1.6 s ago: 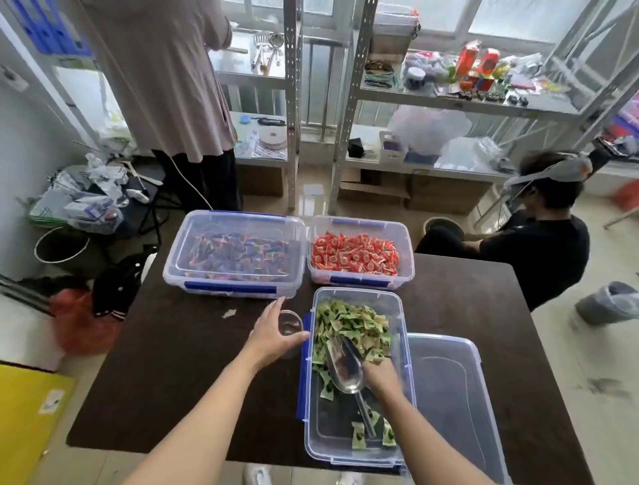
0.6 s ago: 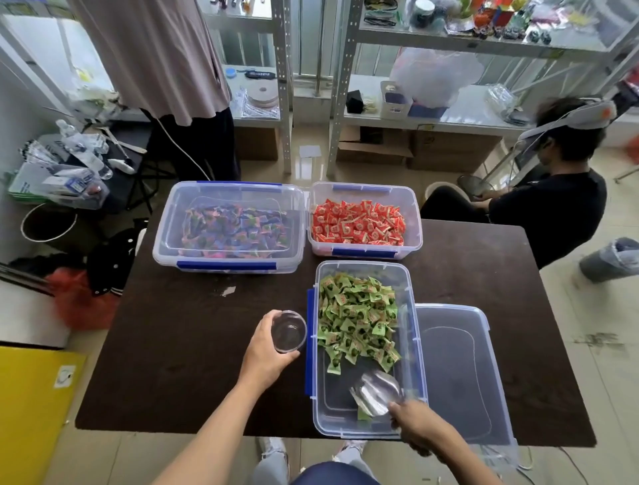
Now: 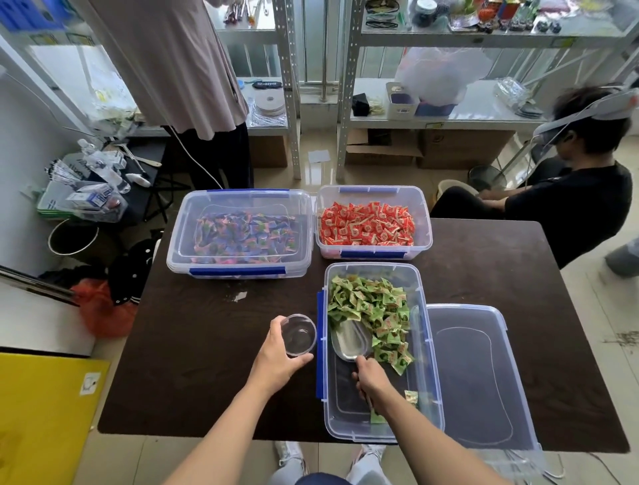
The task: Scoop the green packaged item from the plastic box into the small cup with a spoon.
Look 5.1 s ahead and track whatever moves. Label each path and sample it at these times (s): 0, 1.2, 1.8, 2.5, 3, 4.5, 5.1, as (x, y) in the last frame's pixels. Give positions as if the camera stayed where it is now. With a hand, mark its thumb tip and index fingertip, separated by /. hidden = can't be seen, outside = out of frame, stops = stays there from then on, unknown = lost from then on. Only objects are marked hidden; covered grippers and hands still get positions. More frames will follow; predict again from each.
metal scoop: (351, 343) (386, 351) (337, 346) (379, 344) (398, 343) (345, 323) (360, 357)
scooped bunch of green wrapped candies: hidden (372, 334) (321, 344) (304, 345) (304, 343) (306, 335) (305, 336)
left hand: (312, 357)/(288, 318) (314, 363)/(298, 317) (315, 361)/(301, 316) (316, 366)/(299, 319) (315, 362)/(301, 316) (318, 355)/(302, 309) (318, 356)/(302, 315)
right hand: (359, 360)/(357, 371) (404, 367)/(403, 380) (359, 341)/(374, 358) unknown

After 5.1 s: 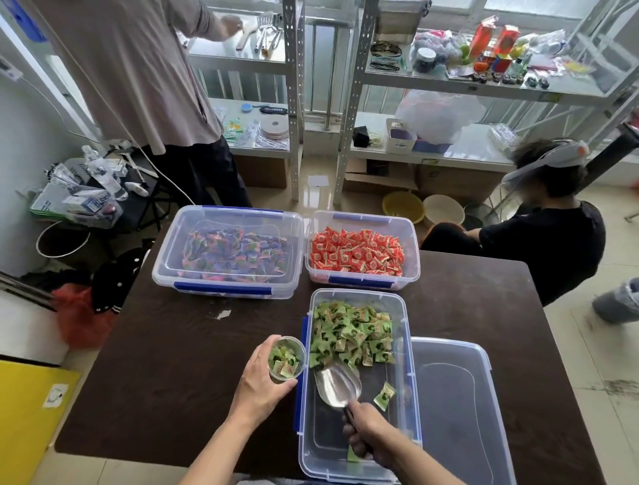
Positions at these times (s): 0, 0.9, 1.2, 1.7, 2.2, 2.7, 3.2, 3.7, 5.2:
metal scoop: (339, 388) (354, 389) (366, 383) (323, 359) (358, 362) (369, 405) (378, 355) (383, 351) (393, 362)
right hand: (351, 405)/(348, 420) (375, 420)/(371, 413) (387, 394)/(386, 414) (342, 359)/(354, 363) (382, 379)/(386, 401) (366, 409)/(376, 420) (373, 365)/(372, 374) (381, 367)/(377, 377) (414, 366)/(413, 365)

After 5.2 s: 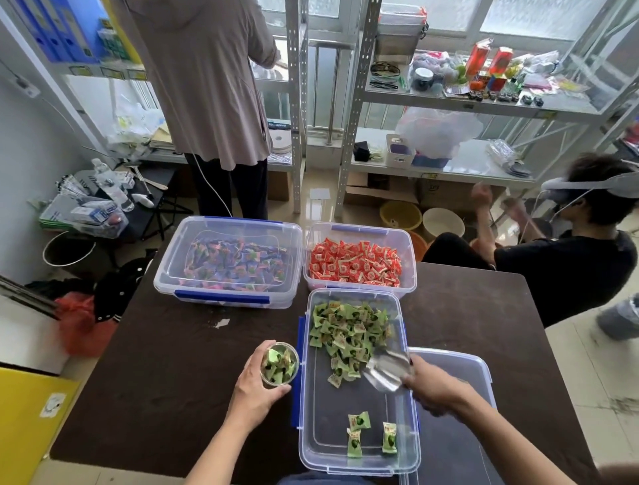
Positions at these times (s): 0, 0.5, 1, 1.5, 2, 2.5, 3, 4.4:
metal scoop: (387, 371) (372, 394) (346, 379) (355, 357) (363, 378) (372, 352) (380, 366) (300, 359)
left hand: (289, 391)/(277, 343) (289, 394)/(276, 347) (290, 394)/(275, 347) (289, 394)/(275, 347) (289, 393)/(274, 347) (289, 394)/(276, 348) (287, 397)/(277, 347) (287, 406)/(268, 353)
right hand: (408, 376)/(407, 374) (388, 402)/(389, 408) (340, 384)/(342, 394) (344, 370)/(346, 371) (357, 385)/(354, 392) (367, 363)/(362, 367) (381, 385)/(378, 386) (324, 368)/(319, 343)

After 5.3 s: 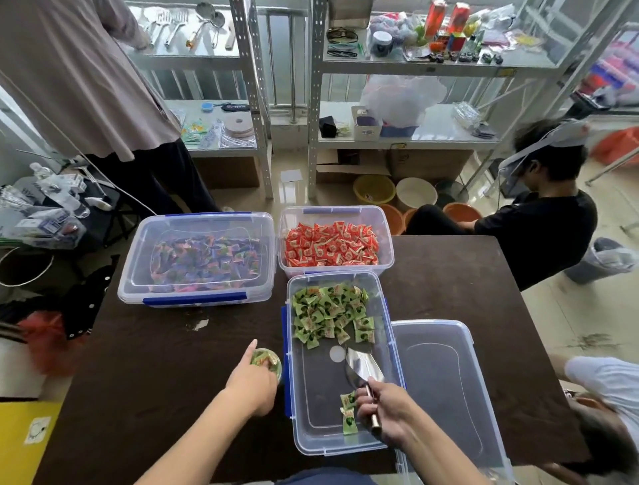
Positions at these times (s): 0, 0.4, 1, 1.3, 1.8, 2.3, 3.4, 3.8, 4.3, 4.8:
metal scoop: (364, 372) (364, 340) (360, 322) (354, 323) (353, 343) (304, 365) (318, 338) (334, 380) (310, 338) (335, 351)
small clear plastic cup: (267, 367) (267, 367) (267, 367) (267, 367) (265, 368) (261, 361) (265, 351) (259, 359) stops
left hand: (262, 384)/(267, 366) (254, 413)/(262, 391) (262, 388)/(262, 383) (259, 390)/(264, 379) (279, 391)/(267, 344) (280, 383)/(266, 338) (281, 372)/(262, 332) (281, 377)/(258, 337) stops
right hand: (367, 380)/(364, 387) (363, 353)/(359, 364) (360, 336)/(357, 339) (353, 342)/(351, 342) (367, 367)/(361, 364) (334, 383)/(322, 381) (335, 340)/(342, 330) (345, 385)/(332, 398) (313, 351)/(308, 358) (345, 370)/(343, 373)

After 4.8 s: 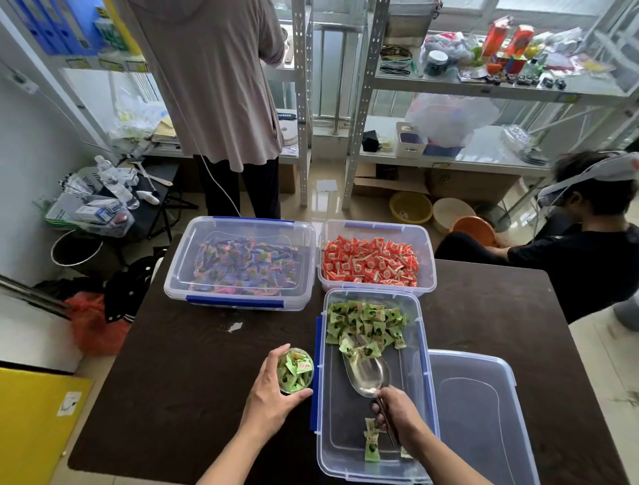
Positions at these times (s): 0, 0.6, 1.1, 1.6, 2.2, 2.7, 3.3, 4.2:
metal scoop: (367, 373) (325, 379) (304, 377) (346, 379) (363, 402) (382, 397) (383, 350) (395, 384)
left hand: (312, 394)/(293, 349) (310, 398)/(295, 349) (317, 402)/(289, 351) (302, 388)/(285, 347) (292, 375)/(289, 363) (290, 372)/(293, 362) (296, 379)/(299, 361) (304, 395)/(279, 343)
right hand: (377, 396)/(374, 398) (357, 390)/(353, 395) (338, 378)/(330, 344) (361, 377)/(368, 354) (381, 402)/(384, 382) (391, 411)/(387, 426) (382, 362)/(379, 371) (403, 405)/(405, 412)

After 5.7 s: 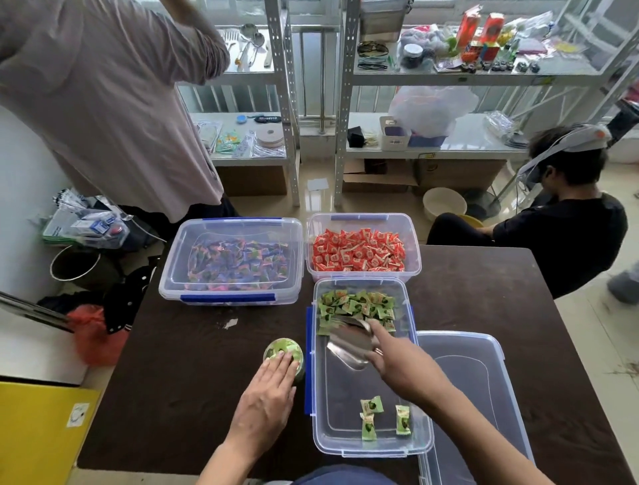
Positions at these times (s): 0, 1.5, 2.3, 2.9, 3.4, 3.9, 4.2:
metal scoop: (352, 342) (379, 335) (380, 331) (346, 347) (306, 352) (367, 386) (357, 361)
left hand: (291, 389)/(295, 364) (294, 384)/(276, 339) (293, 380)/(272, 334) stops
right hand: (366, 350)/(367, 322) (382, 353)/(380, 356) (388, 353)/(385, 349) (373, 361)/(359, 350) (331, 349)/(319, 314) (386, 393)/(391, 392) (371, 372)/(369, 379)

